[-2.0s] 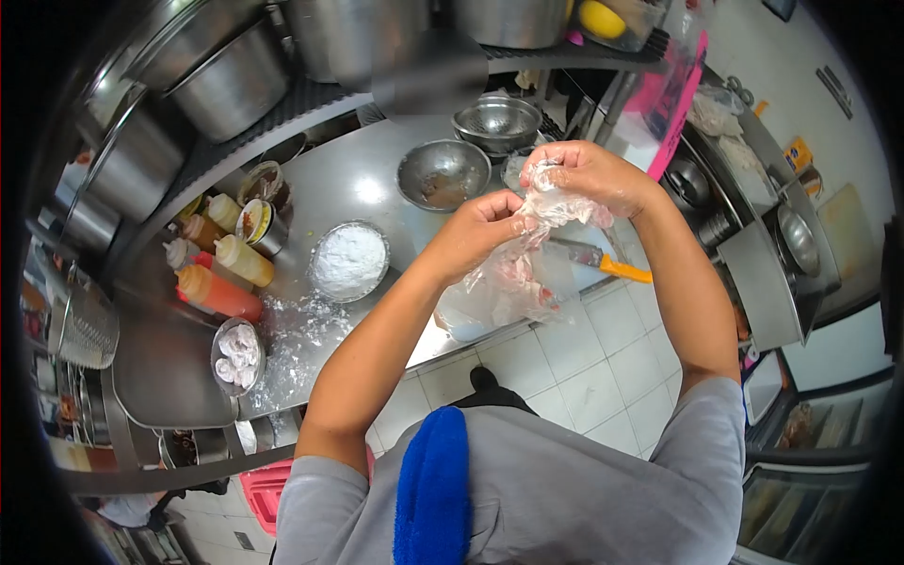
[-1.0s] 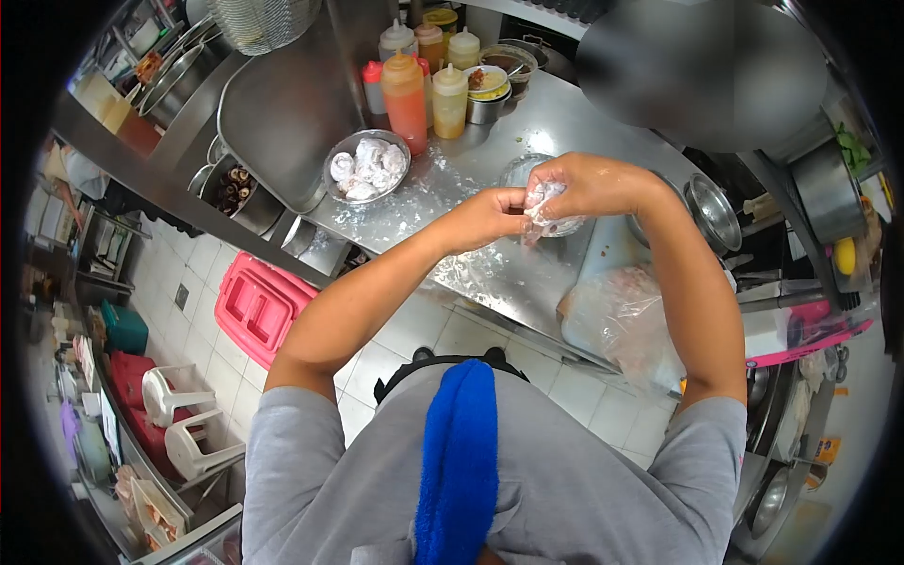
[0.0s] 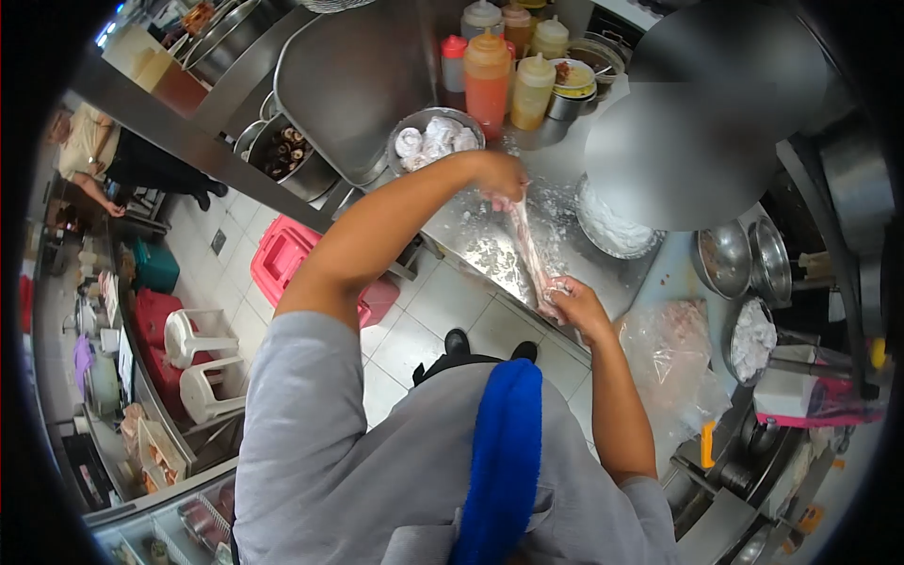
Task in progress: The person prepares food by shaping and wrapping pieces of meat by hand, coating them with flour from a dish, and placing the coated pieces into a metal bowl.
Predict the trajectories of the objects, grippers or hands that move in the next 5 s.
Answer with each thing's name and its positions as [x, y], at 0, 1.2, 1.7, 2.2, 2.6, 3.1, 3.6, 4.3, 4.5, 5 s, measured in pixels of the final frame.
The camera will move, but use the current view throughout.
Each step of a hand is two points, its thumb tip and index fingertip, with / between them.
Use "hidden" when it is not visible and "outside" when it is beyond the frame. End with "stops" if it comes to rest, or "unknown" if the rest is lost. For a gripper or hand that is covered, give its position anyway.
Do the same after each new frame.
short strip of raw meat: hidden hidden hidden [680, 404] [662, 391] [684, 405] [751, 422] [771, 383] [759, 375] [756, 357]
left hand: [515, 201]/[514, 205] [514, 172]/[518, 162] [501, 309]/[504, 302] [667, 380]/[685, 371] [649, 410]/[663, 412] [653, 407]/[660, 407] [736, 422]/[750, 408] [761, 387]/[762, 381] [762, 372]/[760, 368] [763, 349]/[762, 348]
right hand: [550, 292]/[544, 287] [549, 304]/[557, 297] [687, 343]/[695, 323] [690, 429]/[696, 420] [664, 403]/[670, 393] [688, 411]/[691, 402] [757, 423]/[752, 418] [789, 377]/[774, 371] [763, 375]/[765, 366] [755, 369]/[761, 356]

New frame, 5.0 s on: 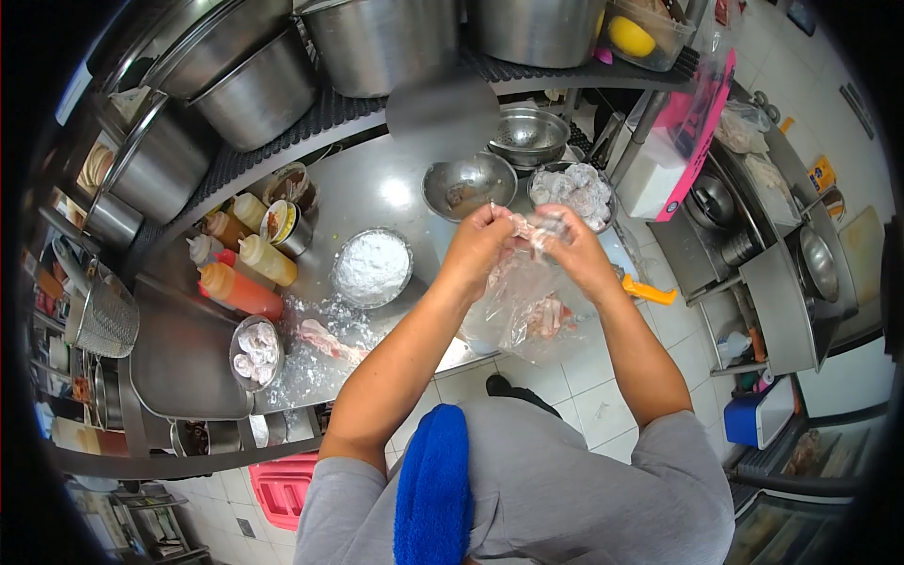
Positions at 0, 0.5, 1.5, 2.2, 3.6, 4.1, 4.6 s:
short strip of raw meat: [524, 229] [482, 212] [334, 338] [300, 414] [315, 414] [342, 356] [348, 353]
left hand: [513, 220]/[515, 220] [471, 192]/[476, 188] [309, 316]/[315, 317] [296, 410]/[298, 410] [312, 413]/[313, 413] [320, 349]/[323, 347] [330, 344]/[330, 344]
right hand: [541, 233]/[538, 217] [564, 257]/[552, 255] [354, 346]/[346, 330] [384, 288]/[377, 283] [309, 335]/[305, 334] [355, 360]/[351, 359] [363, 362]/[365, 354]

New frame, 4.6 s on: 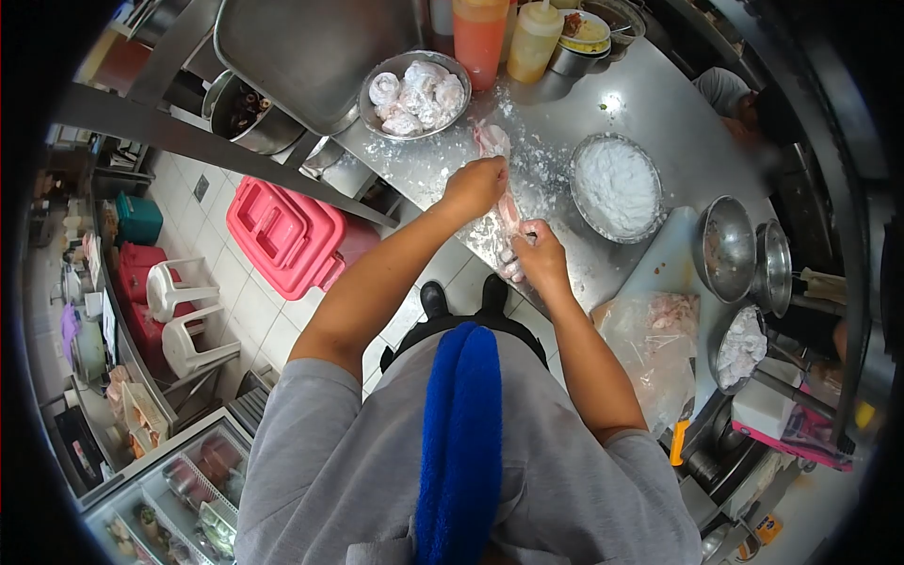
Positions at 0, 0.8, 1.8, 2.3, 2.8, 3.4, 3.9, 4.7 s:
left hand: [502, 181]/[499, 179] [479, 176]/[485, 163] [459, 195]/[465, 173] [459, 195]/[465, 175] [463, 194]/[473, 174] [463, 195]/[467, 174] [460, 196]/[466, 174] [499, 223]/[504, 210]
right hand: [514, 239]/[520, 230] [611, 205]/[612, 195] [508, 201]/[502, 187] [500, 130]/[497, 123] [639, 192]/[642, 178] [711, 227]/[717, 234] [720, 221]/[721, 222] [538, 254]/[526, 231]

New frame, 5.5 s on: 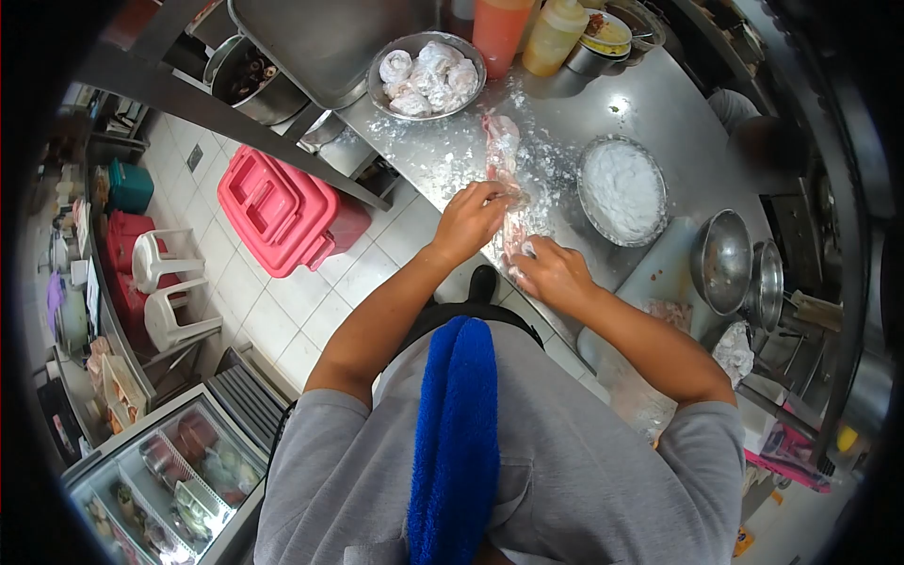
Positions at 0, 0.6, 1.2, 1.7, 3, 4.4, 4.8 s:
long strip of raw meat: [508, 195] [508, 184] [506, 169] [503, 153] [501, 180] [503, 175] [505, 174]
left hand: [500, 213]/[510, 200] [500, 212]/[512, 199] [494, 209]/[504, 192] [503, 206]/[516, 191] [485, 229]/[501, 207] [495, 210]/[503, 190] [496, 209]/[503, 188]
right hand: [521, 275]/[523, 264] [516, 259]/[518, 249] [514, 172]/[510, 160] [521, 134]/[523, 119] [513, 221]/[512, 199] [595, 157]/[595, 148] [526, 150]/[521, 138]

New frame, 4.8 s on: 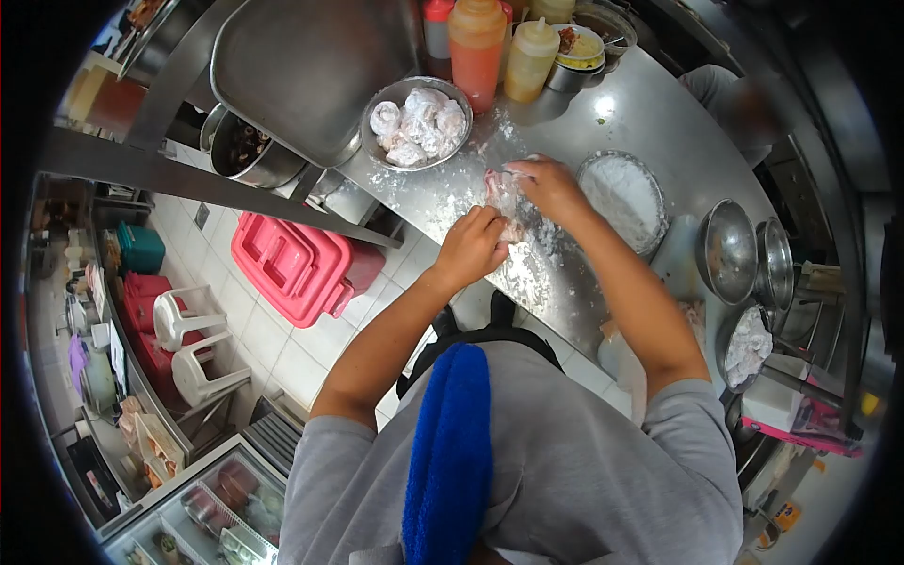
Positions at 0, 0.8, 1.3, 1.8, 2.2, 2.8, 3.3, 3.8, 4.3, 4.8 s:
long strip of raw meat: [506, 206] [503, 210] [512, 197] [505, 193] [509, 183] [494, 170] [467, 197] [469, 216] [465, 220] [472, 217]
left hand: [501, 244]/[505, 224] [498, 232]/[499, 207] [498, 220]/[508, 199] [496, 205]/[500, 177] [499, 199]/[507, 178] [484, 175]/[476, 156] [434, 178]/[474, 174] [427, 186]/[471, 185] [409, 196]/[477, 190] [416, 192]/[474, 184]
right hand: [522, 182]/[514, 171] [518, 237]/[515, 210] [520, 215]/[522, 188] [516, 212]/[512, 185] [512, 192]/[512, 166] [505, 188]/[502, 156] [482, 210]/[481, 193] [486, 241]/[486, 191] [482, 245]/[480, 206] [480, 239]/[478, 209]

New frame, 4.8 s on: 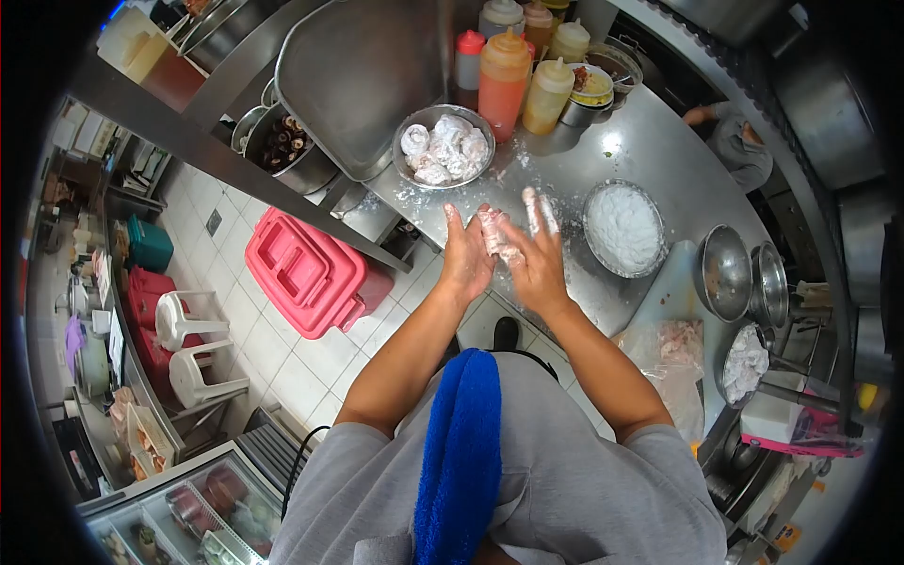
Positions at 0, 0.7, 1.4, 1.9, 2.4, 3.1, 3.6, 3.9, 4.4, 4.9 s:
long strip of raw meat: [493, 232] [524, 224] [535, 229] [533, 228] [544, 224] [563, 213] [560, 214] [586, 213] [601, 220] [614, 226]
left hand: [445, 206]/[495, 204] [493, 179]/[523, 194] [520, 184]/[558, 206] [513, 185]/[556, 206] [527, 182]/[563, 203] [543, 182]/[575, 193] [533, 180]/[572, 195] [607, 209]/[600, 205] [619, 240]/[633, 223] [507, 227]/[513, 209]
right hand: [501, 250]/[500, 224] [529, 245]/[524, 195] [544, 246]/[539, 209] [544, 247]/[535, 206] [574, 222]/[570, 196] [593, 223]/[595, 204] [569, 239]/[572, 210] [648, 204]/[645, 192] [641, 242]/[638, 230] [635, 220]/[632, 211]

